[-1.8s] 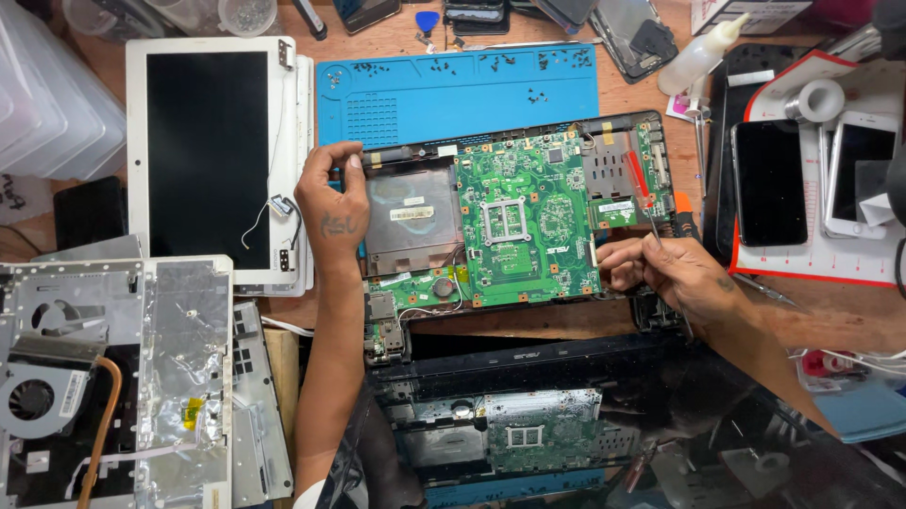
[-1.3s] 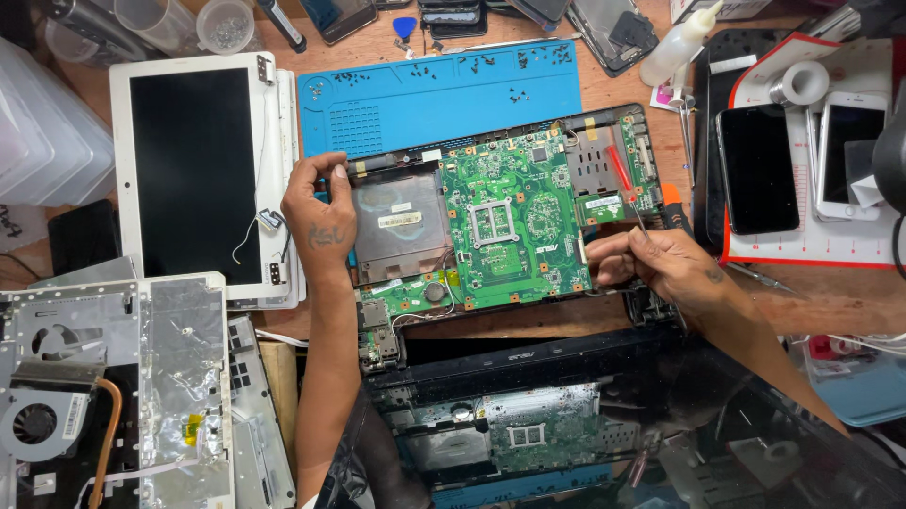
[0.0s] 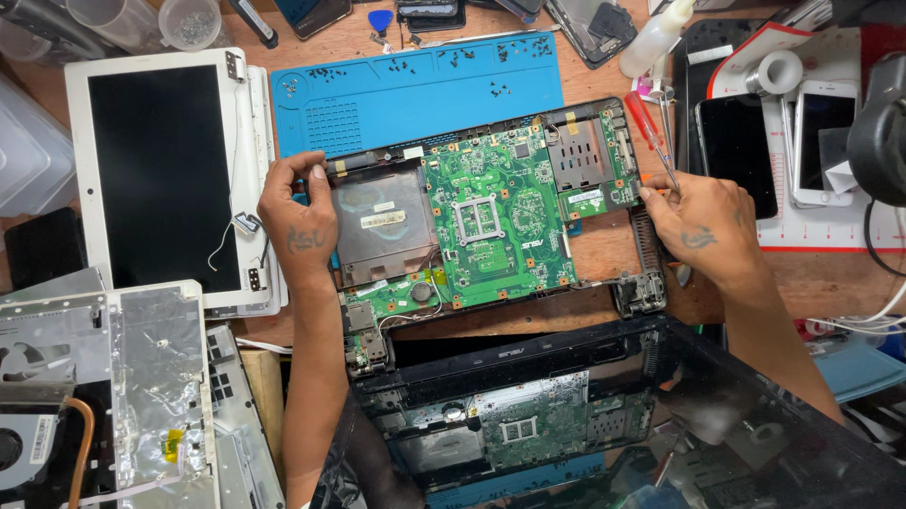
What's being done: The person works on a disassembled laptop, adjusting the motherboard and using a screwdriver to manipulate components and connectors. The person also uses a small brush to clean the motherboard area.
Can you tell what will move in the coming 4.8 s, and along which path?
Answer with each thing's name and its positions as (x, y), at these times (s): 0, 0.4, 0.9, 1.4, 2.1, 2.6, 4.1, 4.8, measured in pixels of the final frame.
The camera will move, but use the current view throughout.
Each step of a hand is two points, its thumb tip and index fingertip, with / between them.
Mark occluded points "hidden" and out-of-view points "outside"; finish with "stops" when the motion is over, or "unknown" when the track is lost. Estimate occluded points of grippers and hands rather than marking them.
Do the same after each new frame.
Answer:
red-handled screwdriver: (660, 151) (651, 149) (651, 152) (644, 155) (678, 133) (578, 191) (529, 197) (534, 201)
left hand: (316, 169)/(323, 159) (317, 172)/(323, 159) (318, 171)/(324, 160) (316, 172)/(322, 160) (316, 172)/(319, 160) (272, 170)/(311, 162) (285, 220)/(293, 189) (302, 242)/(288, 215)
right hand: (647, 194)/(650, 181) (649, 194)/(653, 182) (651, 194)/(655, 182) (648, 193)/(652, 180) (662, 163)/(657, 173) (593, 209)/(575, 240) (529, 215)/(515, 222) (530, 223)/(517, 230)

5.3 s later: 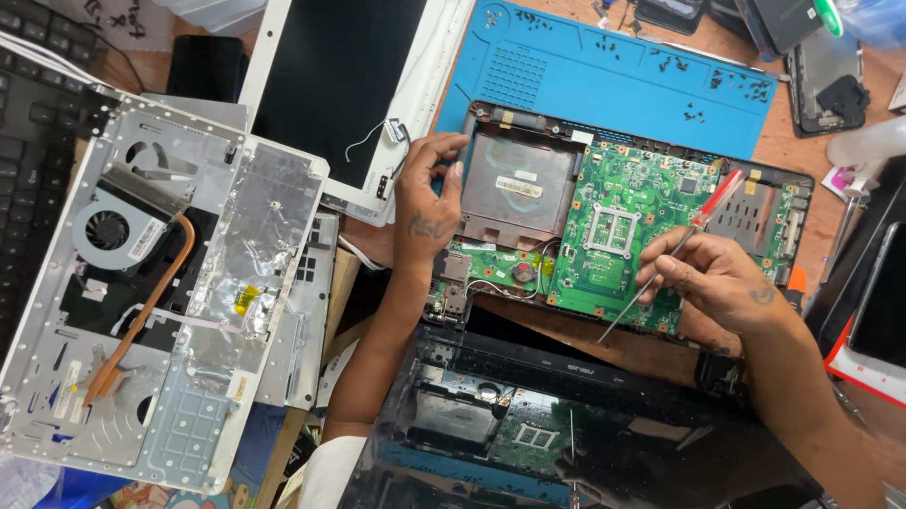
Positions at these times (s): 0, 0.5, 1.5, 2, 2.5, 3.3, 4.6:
red-handled screwdriver: (685, 238) (702, 248) (841, 283) (824, 259) stops
green and white toothbrush: (825, 14) (825, 14) (825, 14) (825, 14) (825, 14) (825, 14) outside
left hand: (458, 168)/(466, 140) (461, 168)/(473, 149) (497, 181)/(487, 138) (480, 168)/(473, 126) (469, 167)/(467, 129) (478, 185)/(475, 143) (483, 189)/(474, 147)
right hand: (666, 264)/(646, 261) (678, 274)/(660, 260) (826, 315)/(852, 298) (797, 316)/(808, 307) (742, 358)/(733, 332) (768, 451)/(749, 415) (836, 40)/(841, 14)

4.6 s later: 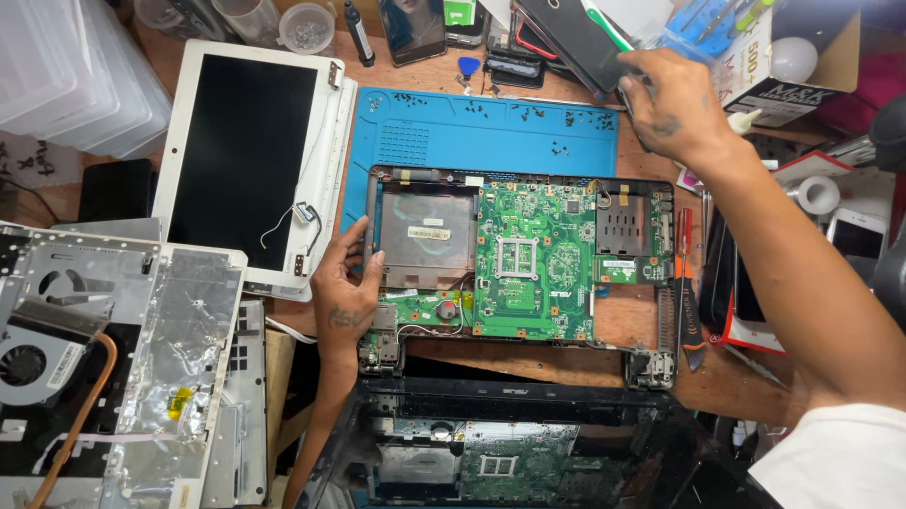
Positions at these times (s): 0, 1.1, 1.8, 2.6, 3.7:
green and white toothbrush: (606, 25) (639, 47) (676, 194) (639, 207) (558, 290)
right hand: (628, 80)/(625, 61) (657, 74)/(654, 63) (708, 227)/(690, 202) (674, 235)/(657, 207) (607, 318)/(575, 284)

